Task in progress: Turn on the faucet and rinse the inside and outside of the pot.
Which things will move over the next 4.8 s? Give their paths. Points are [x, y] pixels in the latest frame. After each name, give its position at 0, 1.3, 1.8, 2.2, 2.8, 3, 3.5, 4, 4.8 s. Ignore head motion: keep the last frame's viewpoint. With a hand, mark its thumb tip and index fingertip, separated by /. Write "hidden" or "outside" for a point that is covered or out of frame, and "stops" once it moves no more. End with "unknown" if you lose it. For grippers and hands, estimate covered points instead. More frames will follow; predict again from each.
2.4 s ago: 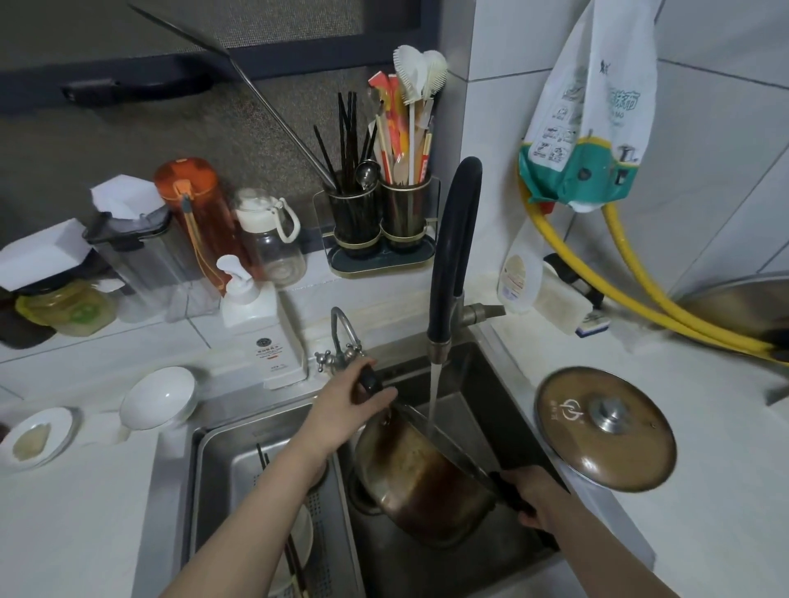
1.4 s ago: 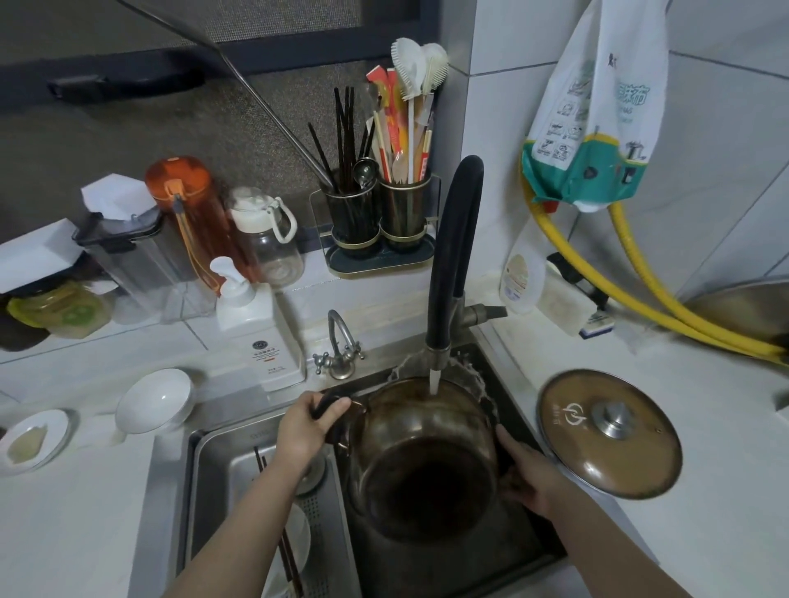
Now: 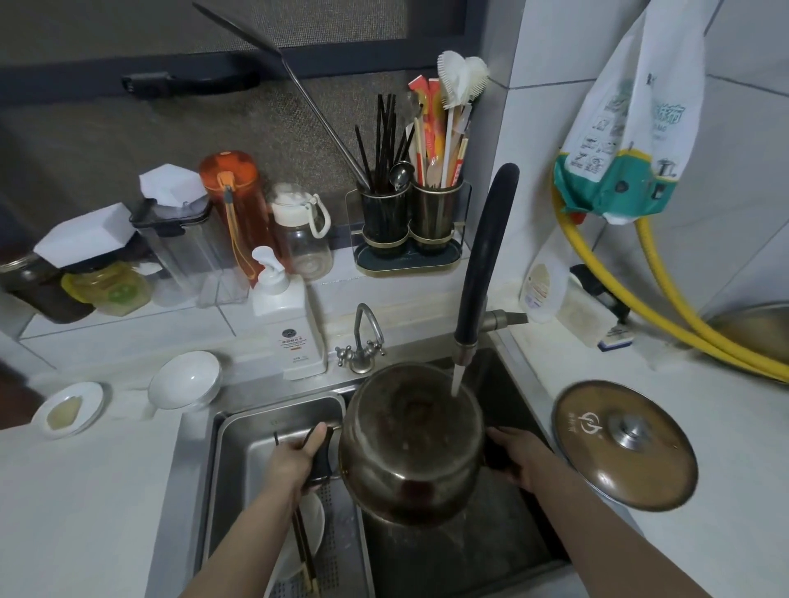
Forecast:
steel pot with black handles: [412, 441] [438, 434] [431, 417] [419, 431] [395, 443] [391, 440] [386, 445] [429, 431] [529, 431]
left hand: [327, 424]/[329, 446] [344, 417]/[346, 425] [335, 410]/[348, 432] [346, 410]/[334, 401] [312, 434]/[307, 451] [308, 431]/[304, 454] [303, 445]/[304, 455] [355, 438]/[356, 440] [454, 395]/[416, 408]
right hand: [485, 431]/[486, 431] [516, 462]/[514, 452] [515, 444]/[514, 462] [501, 439]/[513, 456] [467, 399]/[475, 402] [456, 401]/[462, 410] [450, 387]/[454, 383] [501, 375]/[496, 359] [601, 364]/[618, 348]

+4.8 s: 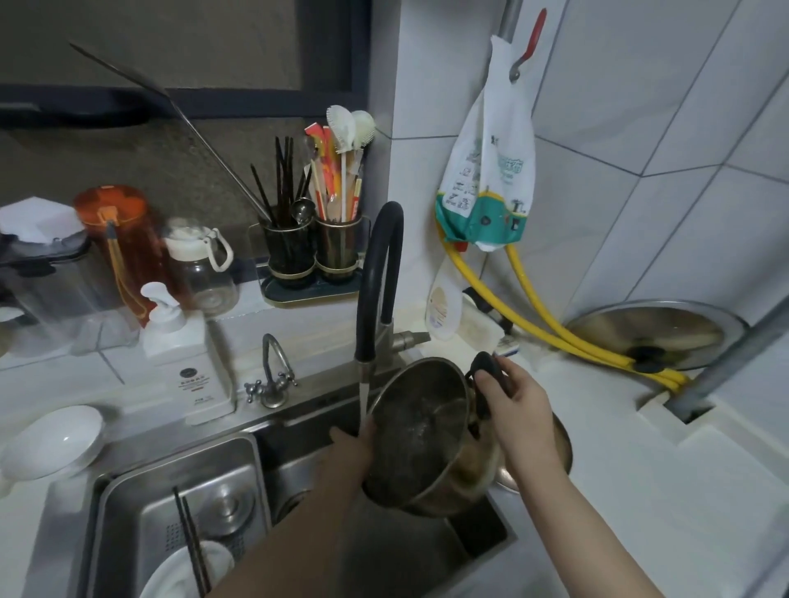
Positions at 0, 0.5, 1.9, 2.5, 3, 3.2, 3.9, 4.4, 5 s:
steel pot with black handles: [432, 436] [395, 466] [359, 491] [360, 488] [368, 468] [371, 459] [374, 454] [362, 466] [341, 493]
left hand: [366, 414]/[332, 434] [288, 401]/[293, 426] [361, 436]/[359, 423] [349, 395]/[348, 394] [372, 397]/[366, 390] [387, 401]/[375, 391] [383, 419]/[385, 402] [372, 404]/[372, 395] [278, 396]/[283, 403]
right hand: [478, 366]/[493, 352] [486, 433]/[480, 425] [383, 445]/[369, 440] [371, 406]/[353, 397] [388, 382]/[373, 378] [397, 374]/[384, 359] [410, 354]/[415, 343] [392, 399]/[394, 394] [397, 427]/[391, 462]

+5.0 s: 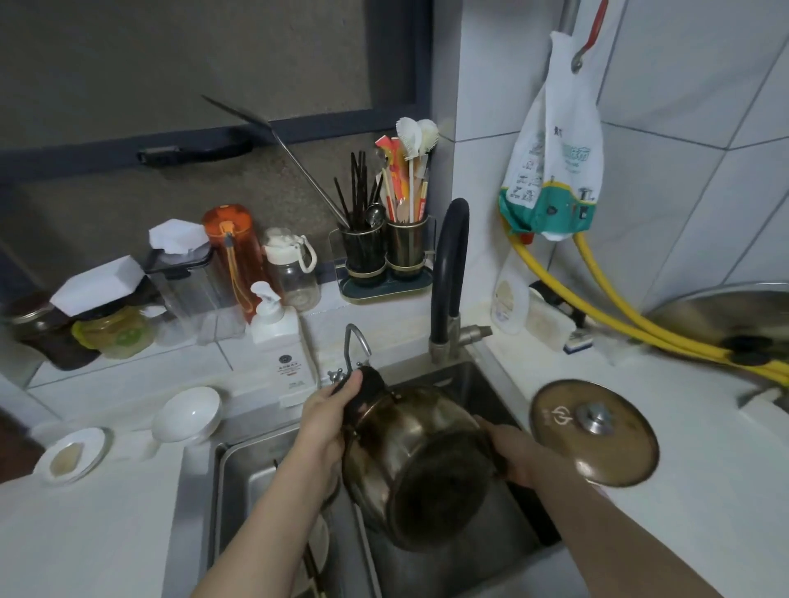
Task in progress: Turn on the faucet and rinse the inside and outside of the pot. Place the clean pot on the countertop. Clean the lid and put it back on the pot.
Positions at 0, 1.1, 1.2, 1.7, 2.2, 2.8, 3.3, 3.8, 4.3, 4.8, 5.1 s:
steel pot with black handles: [419, 466] [412, 489] [422, 500] [433, 464] [465, 463] [593, 467] [757, 527] outside [778, 527] outside outside
left hand: [362, 376]/[366, 382] [425, 456]/[426, 434] [435, 481]/[436, 450] [438, 592]/[439, 533] [430, 436]/[390, 419] [534, 466]/[534, 433] [686, 491]/[716, 465] [713, 487]/[735, 468] [703, 478]/[728, 466] [616, 420]/[622, 412] [597, 410]/[596, 401]
right hand: [469, 412]/[463, 444] [464, 464]/[459, 479] [475, 469]/[465, 471] [490, 473]/[500, 445] [533, 481]/[529, 460] [701, 522]/[710, 490] outside outside outside [717, 466]/[711, 441] [613, 416]/[610, 402]

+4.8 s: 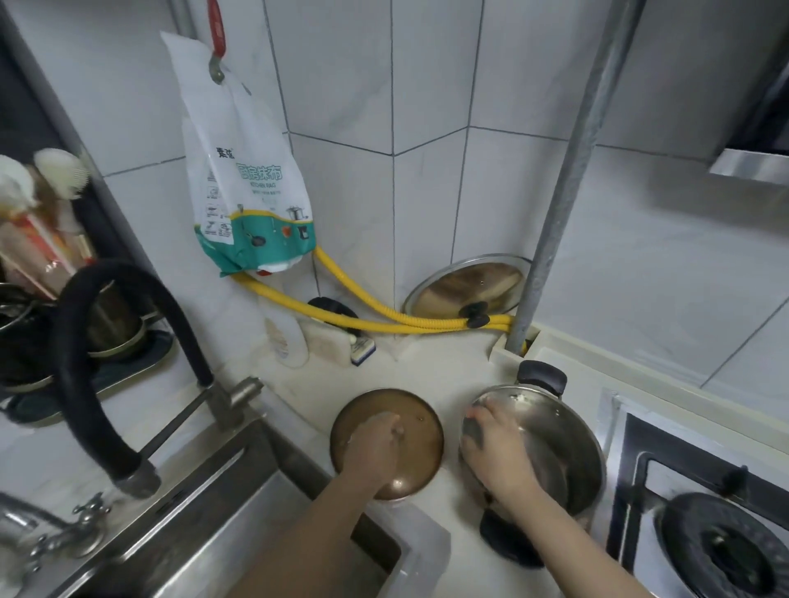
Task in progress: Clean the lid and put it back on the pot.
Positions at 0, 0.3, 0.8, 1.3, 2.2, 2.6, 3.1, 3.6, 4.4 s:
brown glass lid with steel knob: [387, 443] [386, 444] [374, 455] [290, 532] [229, 561] [222, 540] [217, 534] [232, 555] [216, 556]
left hand: [395, 432]/[401, 418] [381, 426]/[381, 414] [353, 441]/[351, 424] [262, 596]/[274, 528] [129, 588]/[142, 590] [119, 575]/[141, 574] [114, 573]/[133, 569] outside [88, 580]/[107, 545]
right hand: [472, 441]/[465, 417] [393, 428]/[391, 411] [360, 435]/[363, 430] [269, 504]/[264, 483] [247, 402]/[262, 395] [260, 390]/[253, 397] [264, 384]/[265, 388] [250, 474]/[249, 469] [282, 534]/[268, 527]

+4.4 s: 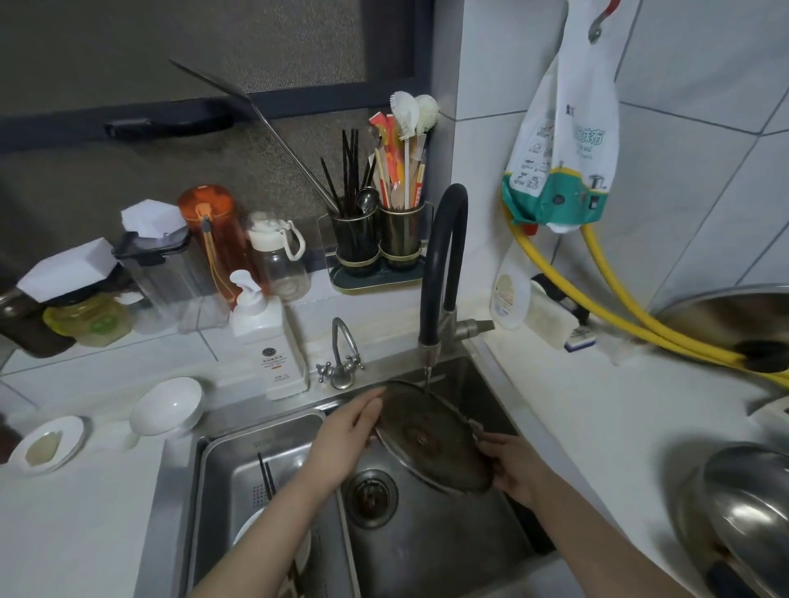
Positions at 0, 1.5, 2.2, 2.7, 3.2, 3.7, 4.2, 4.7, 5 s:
brown glass lid with steel knob: [432, 438] [449, 436] [421, 432] [429, 439] [446, 446] [408, 450] [419, 438] [455, 413] [454, 406]
left hand: [386, 399]/[391, 385] [395, 413]/[416, 420] [373, 396]/[380, 391] [418, 369]/[417, 380] [390, 406]/[398, 391] [350, 436]/[356, 425] [390, 391]/[392, 386] [447, 370]/[436, 369] [445, 365]/[432, 363]
right hand: [484, 452]/[471, 440] [488, 380]/[477, 372] [448, 394]/[437, 406] [439, 412]/[434, 406] [453, 429]/[446, 443] [449, 417]/[431, 399] [448, 408]/[441, 381] [466, 370]/[468, 325] [466, 374]/[470, 314]

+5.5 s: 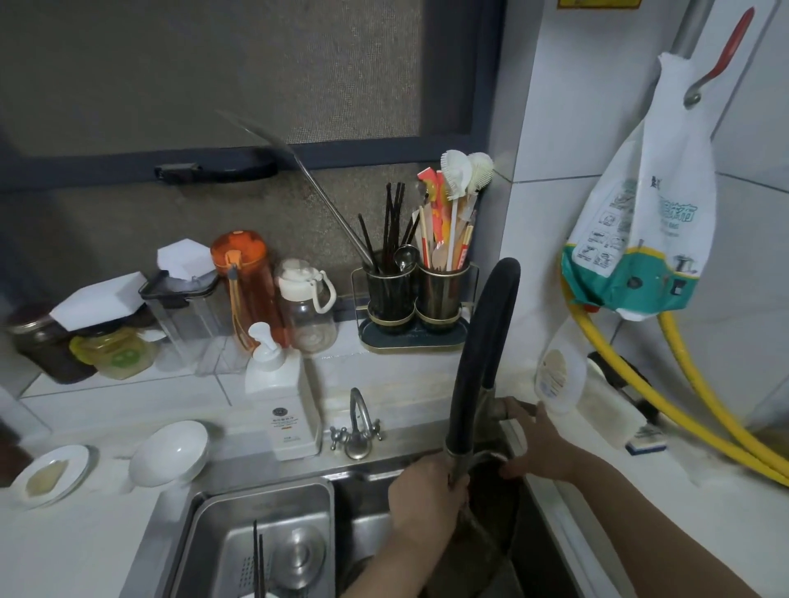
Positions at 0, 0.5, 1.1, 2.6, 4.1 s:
brown glass lid with steel knob: [478, 524] [461, 562] [470, 585] outside outside
left hand: [462, 465]/[450, 458] [456, 496]/[448, 487] outside/[470, 590] outside/[547, 543] outside
right hand: [499, 464]/[510, 394] [485, 475]/[490, 441] [491, 560]/[504, 513] outside outside

